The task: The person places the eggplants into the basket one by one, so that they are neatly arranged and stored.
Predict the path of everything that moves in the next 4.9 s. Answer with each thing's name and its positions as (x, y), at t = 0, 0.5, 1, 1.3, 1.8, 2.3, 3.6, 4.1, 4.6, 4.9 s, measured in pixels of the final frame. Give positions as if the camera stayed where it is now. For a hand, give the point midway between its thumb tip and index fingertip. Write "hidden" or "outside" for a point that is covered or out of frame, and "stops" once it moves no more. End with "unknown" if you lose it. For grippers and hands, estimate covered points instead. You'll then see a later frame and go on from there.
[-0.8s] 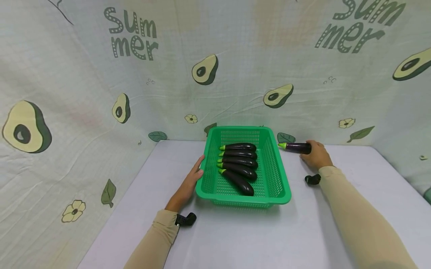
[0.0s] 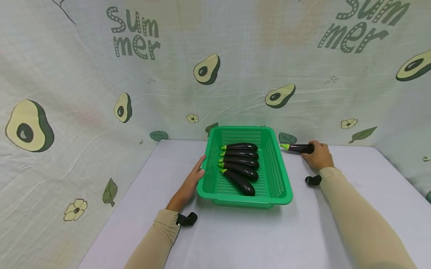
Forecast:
dark purple eggplant with green stem: (299, 148) (303, 144) (306, 142) (306, 142) (307, 143) (308, 143) (310, 144) (307, 142) (301, 140) (297, 139)

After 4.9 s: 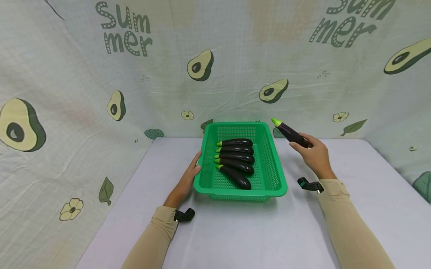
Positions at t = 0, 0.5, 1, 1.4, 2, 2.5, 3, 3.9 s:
dark purple eggplant with green stem: (291, 134) (289, 132) (285, 132) (281, 132) (275, 135) (270, 136) (264, 140) (248, 146)
right hand: (299, 139) (297, 135) (295, 135) (291, 137) (286, 139) (281, 141) (276, 145) (259, 153)

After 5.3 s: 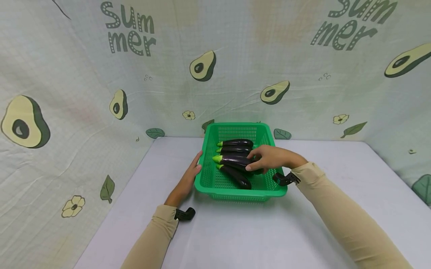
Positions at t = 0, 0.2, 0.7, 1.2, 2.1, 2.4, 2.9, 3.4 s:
dark purple eggplant with green stem: (238, 161) (236, 163) (234, 168) (236, 185) stops
right hand: (249, 165) (247, 167) (246, 172) (244, 173) (257, 155) (266, 149) (280, 148) (289, 149)

